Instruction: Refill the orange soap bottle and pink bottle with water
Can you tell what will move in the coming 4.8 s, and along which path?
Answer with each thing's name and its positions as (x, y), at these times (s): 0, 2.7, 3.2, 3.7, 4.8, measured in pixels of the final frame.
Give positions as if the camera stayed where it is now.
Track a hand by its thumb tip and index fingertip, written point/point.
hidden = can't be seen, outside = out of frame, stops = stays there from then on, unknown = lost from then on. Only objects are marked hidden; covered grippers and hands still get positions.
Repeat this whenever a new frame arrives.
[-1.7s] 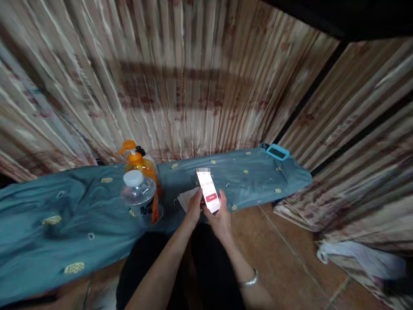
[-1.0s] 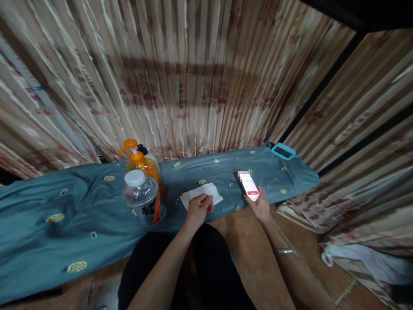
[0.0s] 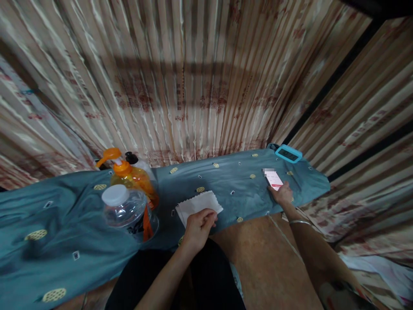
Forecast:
white cloth: (198, 205) (198, 205) (198, 205) (193, 214) (198, 210)
right hand: (270, 185)/(277, 181) (222, 267)/(229, 245) (214, 247)/(221, 224) (197, 208)/(196, 197) (205, 209)/(205, 197)

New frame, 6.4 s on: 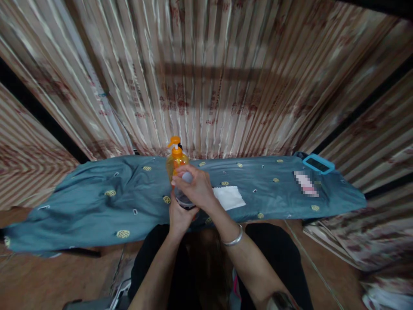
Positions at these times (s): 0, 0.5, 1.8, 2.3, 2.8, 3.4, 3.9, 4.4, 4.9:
clear water bottle: (185, 195) (186, 194) (191, 193) stops
white bottle cap: (187, 177) (186, 175) (188, 177) (187, 178) (186, 179) (186, 178) (185, 175) (185, 177) (211, 170)
right hand: (172, 178)/(176, 169) (175, 179)/(174, 176) (186, 183)/(194, 179) (187, 184)/(194, 177) (191, 184)/(191, 177) (186, 188)/(187, 174) (183, 187)/(190, 175) (186, 185)/(193, 176) (210, 180)/(211, 172)

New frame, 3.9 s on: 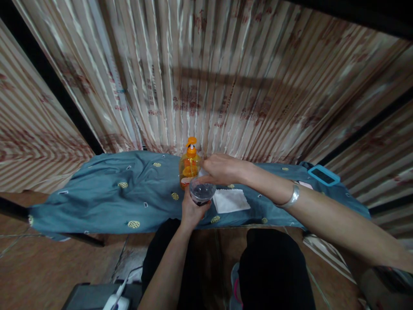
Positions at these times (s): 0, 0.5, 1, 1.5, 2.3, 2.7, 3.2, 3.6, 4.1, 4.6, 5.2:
clear water bottle: (202, 190) (202, 190) (202, 189) (200, 188) (195, 184) (194, 184) (194, 183) (195, 186) stops
white bottle cap: (203, 172) (203, 174) (226, 170) (244, 182) (262, 194) stops
orange soap bottle: (190, 168) (190, 168) (190, 168) (190, 168) (190, 168) (188, 163) (219, 163) (236, 180) stops
orange pump with tube: (192, 146) (192, 146) (192, 146) (192, 146) (192, 146) (190, 146) (232, 136) (248, 156) stops
left hand: (209, 201)/(195, 183) (209, 201)/(195, 183) (209, 201)/(195, 184) (209, 199)/(194, 183) (203, 193)/(188, 180) (203, 193)/(187, 180) (204, 193)/(187, 179) (206, 197)/(180, 177) (241, 193)/(219, 169) (240, 190)/(228, 176) (240, 191)/(228, 176)
right hand: (197, 183)/(203, 174) (200, 182)/(206, 175) (223, 180)/(223, 173) unknown

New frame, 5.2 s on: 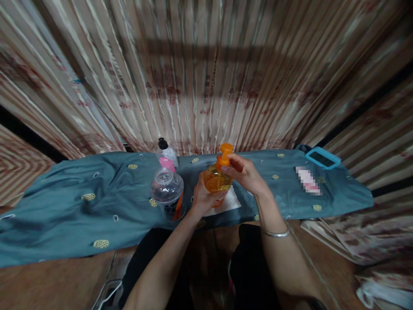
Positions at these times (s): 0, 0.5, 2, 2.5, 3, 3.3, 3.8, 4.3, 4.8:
orange pump with tube: (225, 155) (227, 157) (227, 157) (246, 147) (265, 142) (269, 140) (334, 140) (313, 144) (250, 165)
right hand: (219, 168)/(220, 162) (219, 169)/(220, 157) (222, 168)/(221, 161) (232, 158)/(234, 153) (253, 150)/(254, 141) (254, 151)/(256, 140) (309, 149)/(314, 135) (290, 146)/(302, 134) (243, 168)/(243, 164)

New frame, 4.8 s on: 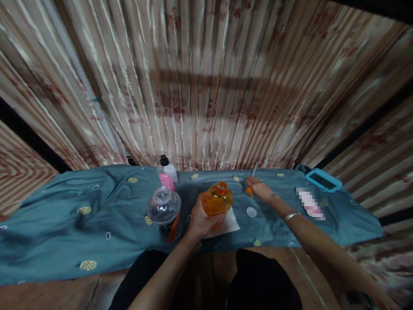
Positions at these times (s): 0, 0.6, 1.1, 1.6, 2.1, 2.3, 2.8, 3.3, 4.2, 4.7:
clear water bottle: (166, 214) (166, 214) (166, 214) (176, 237) (174, 231) (186, 211) (245, 229) (254, 232) (249, 267) (262, 283)
orange soap bottle: (217, 201) (217, 201) (223, 207) (159, 195) (97, 198) outside (196, 193) (210, 200) (214, 213) (214, 213)
left hand: (224, 215)/(211, 196) (225, 216)/(210, 193) (231, 228)/(214, 200) (189, 226)/(157, 186) (152, 226)/(110, 187) (101, 232)/(35, 202) (207, 204)/(190, 186) (216, 212)/(203, 194) (265, 295)/(234, 226) outside/(248, 230)
right hand: (243, 187)/(243, 183) (245, 190)/(244, 181) (228, 239)/(228, 226) (166, 238)/(172, 218) (167, 226)/(172, 218) (177, 228)/(182, 221) (223, 247)/(234, 234) (228, 252)/(242, 239) (222, 298)/(236, 260) (279, 309)/(252, 287)

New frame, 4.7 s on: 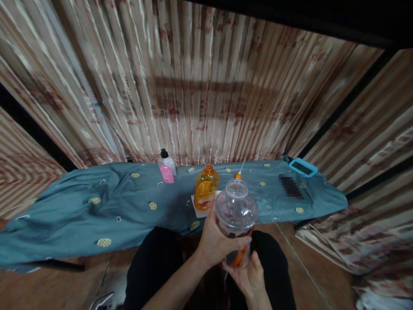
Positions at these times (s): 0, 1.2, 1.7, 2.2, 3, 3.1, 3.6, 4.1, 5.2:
clear water bottle: (236, 219) (237, 211) (235, 209) (239, 213) (245, 217) stops
left hand: (255, 239)/(231, 197) (219, 195)/(209, 180) (217, 194)/(208, 180) (218, 194)/(209, 179) (217, 195)/(208, 179) (216, 195)/(207, 178) (218, 194)/(209, 180) (218, 194)/(208, 179) (215, 195)/(207, 180)
right hand: (255, 251)/(238, 244) (258, 237)/(248, 230) (256, 234)/(248, 229) (261, 238)/(252, 231) (274, 250)/(263, 237) (275, 251)/(263, 239) (276, 254)/(268, 241) (274, 250)/(270, 236) (270, 251)/(272, 234)

